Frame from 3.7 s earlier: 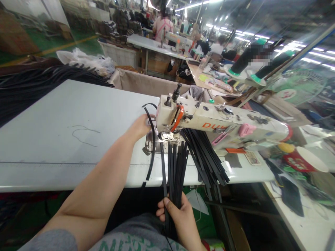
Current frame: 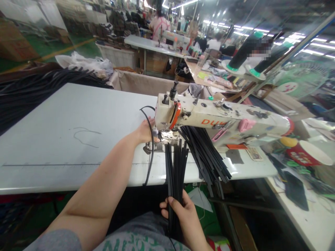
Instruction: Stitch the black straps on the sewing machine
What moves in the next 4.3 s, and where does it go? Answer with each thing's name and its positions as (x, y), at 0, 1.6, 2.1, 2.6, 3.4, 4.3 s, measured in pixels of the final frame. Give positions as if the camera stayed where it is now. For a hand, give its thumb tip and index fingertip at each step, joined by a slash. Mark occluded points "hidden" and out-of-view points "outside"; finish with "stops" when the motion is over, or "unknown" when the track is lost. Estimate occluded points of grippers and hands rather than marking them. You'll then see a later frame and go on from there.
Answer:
bundle of black straps: (176, 181) (177, 173) (177, 172) (176, 174) (175, 181) (178, 178)
long black strap with pale marks: hidden (143, 146) (142, 147) (140, 150) (155, 147) (155, 143)
black strap: hidden (162, 160) (162, 160) (161, 161) (161, 148) hidden
right hand: (167, 194)/(170, 193) (162, 180)/(167, 183) (160, 178)/(166, 181) (163, 179)/(166, 182) (166, 196)/(163, 194) (167, 192)/(168, 196)

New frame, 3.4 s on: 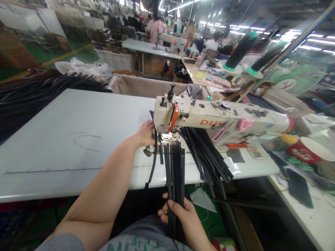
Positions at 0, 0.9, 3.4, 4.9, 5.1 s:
black strap: hidden (169, 172) (162, 163) hidden hidden
left hand: (158, 144)/(161, 126) (158, 139)/(157, 127) (157, 144)/(160, 126) (156, 135)/(156, 126) (151, 124)/(151, 116)
right hand: (168, 198)/(165, 197) (168, 194)/(170, 198) (166, 185)/(167, 189) (167, 191)/(168, 191) (167, 191)/(170, 190)

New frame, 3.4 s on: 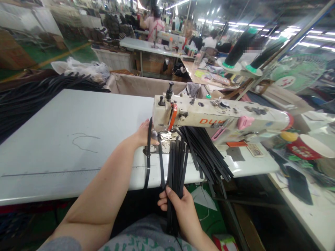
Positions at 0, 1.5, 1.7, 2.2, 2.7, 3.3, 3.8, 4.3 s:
long black strap with pale marks: (149, 150) (154, 146) (153, 144) hidden hidden (150, 145) (146, 151) (151, 151)
black strap: hidden (167, 172) (167, 172) (163, 169) (162, 163) (162, 162) (162, 162) (161, 153)
left hand: (157, 143)/(159, 125) (155, 135)/(156, 125) (150, 123)/(150, 116) unknown
right hand: (166, 185)/(167, 189) (167, 191)/(168, 191) (167, 191)/(170, 190) (166, 188)/(169, 188) (163, 182)/(167, 185) (162, 178)/(166, 182) (167, 184)/(169, 187) (172, 194)/(167, 194)

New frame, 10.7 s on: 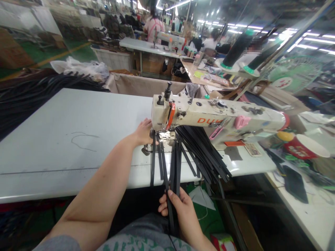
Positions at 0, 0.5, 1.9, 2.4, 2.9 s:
bundle of black straps: (175, 181) (176, 181) (174, 177) (173, 175) (173, 172)
long black strap with pale marks: (153, 153) (155, 154) hidden hidden (147, 148)
black strap: (160, 158) (160, 148) hidden hidden hidden
black strap: (165, 171) (166, 173) (163, 169) (161, 162) (161, 161)
right hand: (169, 187)/(167, 193) (169, 188)/(168, 193) (166, 185)/(167, 185) (164, 179)/(166, 183) (163, 176)/(166, 182)

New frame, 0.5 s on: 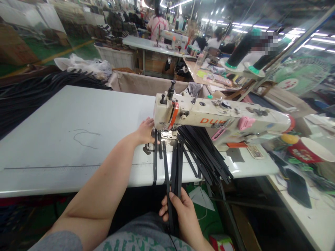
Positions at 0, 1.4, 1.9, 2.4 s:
bundle of black straps: (176, 181) (175, 177) (174, 175) (174, 172)
long black strap with pale marks: (155, 153) hidden hidden (148, 147)
black strap: (166, 173) (164, 169) (162, 162) (162, 160)
right hand: (170, 188)/(168, 193) (167, 185)/(167, 184) (165, 179)/(167, 183) (164, 176)/(166, 182)

